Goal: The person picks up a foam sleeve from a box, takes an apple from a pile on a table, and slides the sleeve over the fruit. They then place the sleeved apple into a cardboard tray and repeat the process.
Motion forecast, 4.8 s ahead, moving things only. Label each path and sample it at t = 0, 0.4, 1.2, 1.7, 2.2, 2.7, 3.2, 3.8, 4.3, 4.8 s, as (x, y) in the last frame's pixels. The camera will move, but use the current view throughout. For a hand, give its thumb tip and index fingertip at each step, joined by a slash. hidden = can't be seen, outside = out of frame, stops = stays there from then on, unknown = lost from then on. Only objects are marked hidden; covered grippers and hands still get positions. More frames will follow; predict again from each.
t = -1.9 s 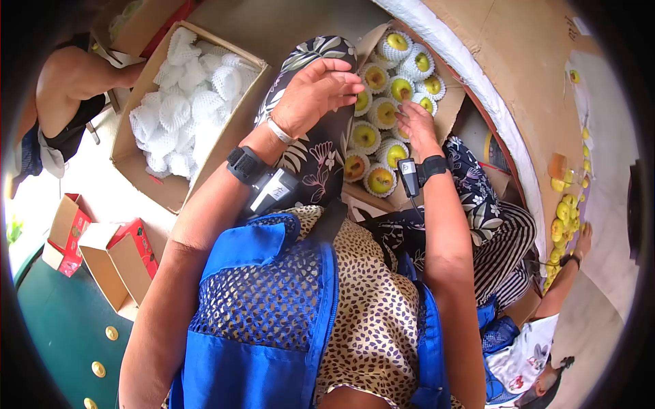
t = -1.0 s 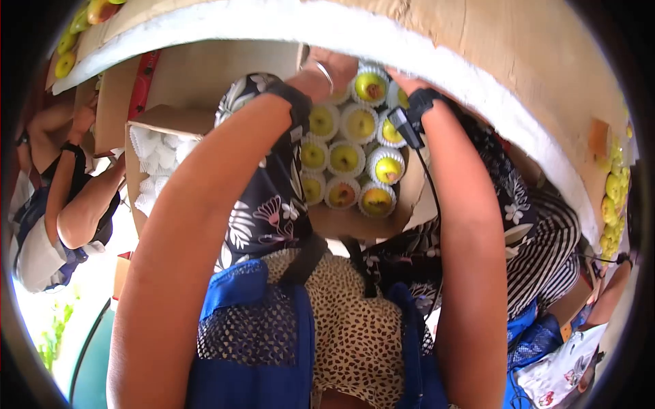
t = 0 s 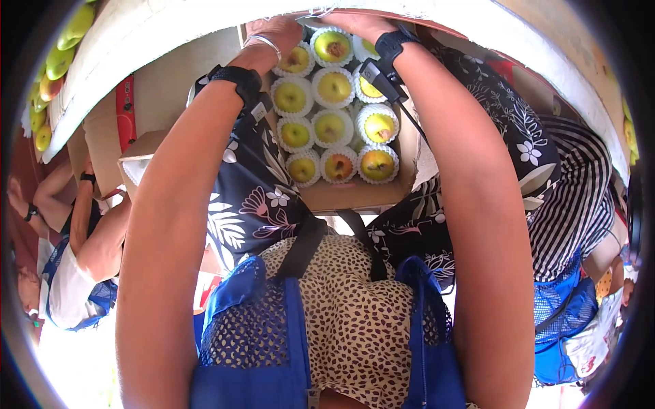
green apple in white foam net: hidden hidden (320, 12) (320, 12) (320, 12) (320, 12) (320, 12) (320, 12) (318, 26) (322, 32)
left hand: (289, 38)/(300, 27) (294, 28)/(301, 15) (271, 56)/(273, 34) (196, 179)/(188, 171) (199, 189)/(180, 174) (198, 182)/(177, 168) (200, 176)/(188, 169) (184, 184)/(174, 183) (191, 179)/(181, 171) (163, 164)/(148, 147)
right hand: (318, 2)/outside (322, 2)/outside (372, 15)/(369, 22) (307, 189)/(309, 184) (317, 172)/(310, 162) (314, 162)/(314, 153) (317, 159)/(320, 151) (330, 18)/(347, 13) outside (325, 17)/(350, 9)

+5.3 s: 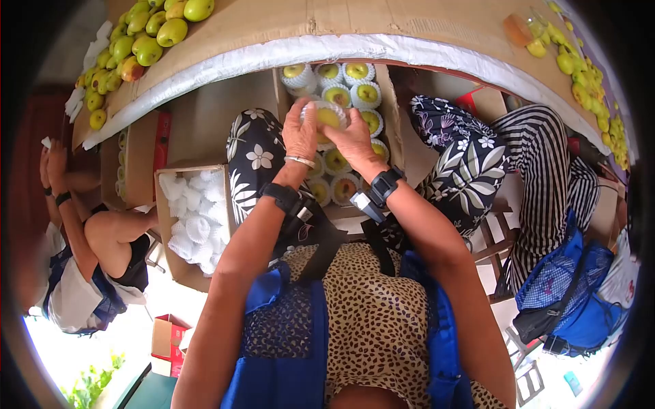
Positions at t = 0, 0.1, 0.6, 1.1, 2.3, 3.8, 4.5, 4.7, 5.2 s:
green apple in white foam net: (325, 120) (325, 124) (322, 128) (316, 132) hidden (325, 69) stops
white foam net sleeve: hidden hidden hidden hidden hidden (209, 202) (281, 193) (284, 191) (305, 196)
left hand: (312, 106)/(307, 99) (309, 107)/(314, 105) (302, 109)/(313, 108) (287, 109)/(298, 101) (265, 140)/(276, 133) (215, 198)/(209, 197) (261, 178)/(272, 179) (263, 175)/(277, 181) (283, 177)/(287, 168)
right hand: (316, 126)/(337, 113) (315, 129)/(336, 115) (321, 125)/(329, 117) (316, 129)/(324, 122) unknown

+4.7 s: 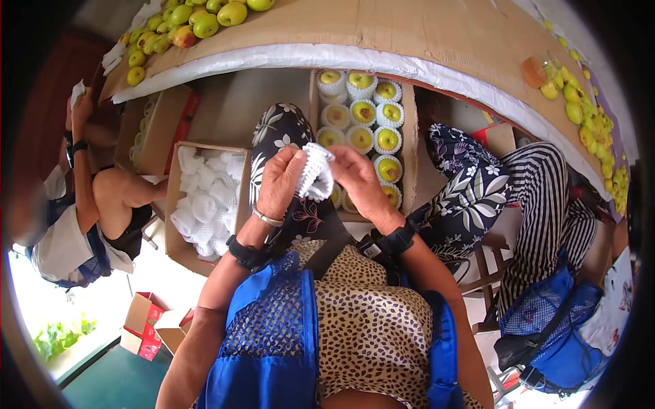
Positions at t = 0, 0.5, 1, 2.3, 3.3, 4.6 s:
white foam net sleeve: (315, 172) (331, 182) (324, 167) (329, 144) (337, 146) (179, 139)
left hand: (299, 153)/(309, 163) (315, 161)/(317, 157) (331, 173)/(320, 147) (314, 154)/(318, 150) (285, 143)/(306, 130) (168, 138)/(151, 133)
right hand: (330, 165)/(324, 153) (337, 163)/(330, 158) (337, 153)/(340, 155) (329, 161)/(335, 154) (359, 135)/(350, 129) (358, 1)/outside

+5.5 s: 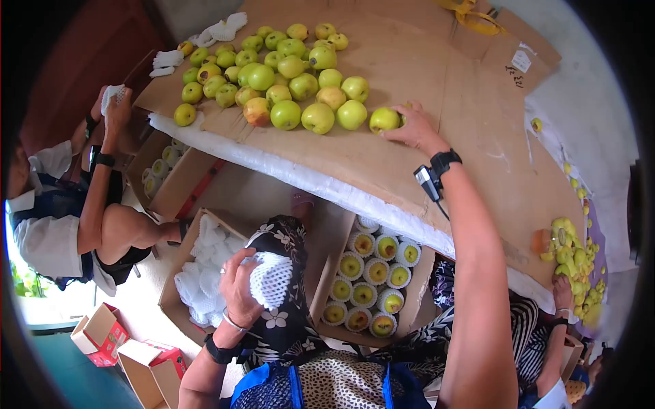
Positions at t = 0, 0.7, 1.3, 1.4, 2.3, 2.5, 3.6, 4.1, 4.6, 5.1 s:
white foam net sleeve: (269, 279) (277, 279) (343, 307) (349, 314) (376, 318) (371, 312) (377, 307) (360, 304) (358, 305) (363, 310)
yellow-green apple with red blush: (385, 121) (437, 200) (439, 303) (427, 312) (378, 326) (368, 328) (371, 315) (358, 314) (363, 308) (364, 310)
left hand: (271, 278)/(256, 263) (276, 283)/(266, 266) (337, 318)/(334, 306) (336, 316)/(332, 309) (337, 328)/(339, 307) (359, 327)/(360, 317) (369, 326)/(367, 300) (349, 316)/(346, 306) (363, 333)/(367, 330) (358, 302)/(351, 277)
right hand: (383, 137)/(391, 109) (428, 225)/(452, 185) (447, 331)/(449, 291) (433, 342)/(435, 302) (369, 353)/(397, 308) (359, 351)/(381, 314) (365, 333)/(390, 308) (361, 326)/(371, 304) (361, 323)/(373, 303) (368, 326)/(381, 302)

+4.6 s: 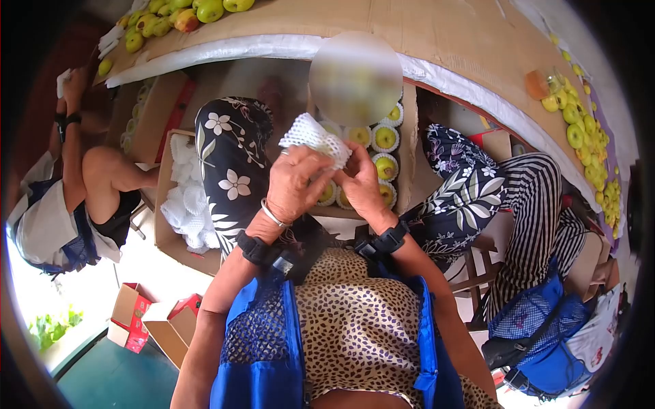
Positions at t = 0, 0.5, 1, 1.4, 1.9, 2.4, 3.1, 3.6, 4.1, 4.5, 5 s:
white foam net sleeve: (315, 141) (326, 149) (322, 164) (308, 158) (304, 153) (303, 149) (309, 146) (308, 147) (310, 148) (309, 147) (306, 144)
yellow-green apple with red blush: (327, 150) (332, 155) (320, 159) (312, 161) (304, 156) (301, 151) (301, 147) (302, 146) (305, 146) (305, 145) (300, 150)
left hand: (329, 175)/(329, 165) (301, 124)/(290, 103) (302, 131)/(323, 129) (294, 145)/(319, 139) (286, 137)/(312, 127) (285, 136)/(315, 127) (274, 133)/(290, 123) (269, 133)/(285, 131) (268, 131)/(286, 129) (273, 128)/(293, 125) (270, 131)/(291, 119)
right hand: (330, 169)/(340, 143) (338, 169)/(346, 137) (329, 174)/(331, 145) (327, 153)/(326, 140) (319, 137)/(317, 129) (315, 127)/(315, 113) (321, 163)/(325, 130) (314, 160)/(321, 129) (307, 160)/(323, 131) (303, 155)/(309, 128) (289, 187)/(296, 124)

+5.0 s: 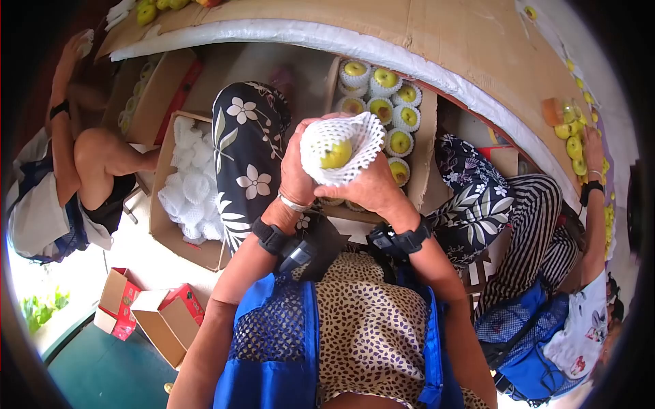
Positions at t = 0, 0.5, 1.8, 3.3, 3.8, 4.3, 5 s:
white foam net sleeve: (341, 148) (357, 148) (350, 151) (334, 160) (335, 157) (326, 150) (327, 145)
yellow-green apple with red blush: (334, 153) (350, 152) (347, 153) (331, 152) (330, 155) (328, 141) (328, 138)
left hand: (303, 129)/(326, 118) (313, 123)/(342, 116) (325, 134)/(335, 136) (309, 132)/(333, 133) (319, 133)/(329, 133) (300, 132)/(321, 121) (300, 131)/(314, 120)
right hand: (318, 192)/(332, 125) (329, 175)/(355, 112) (350, 160)/(358, 132) (364, 162)/(357, 149) (348, 173)/(351, 152) (345, 166)/(359, 159) (343, 171)/(379, 120)

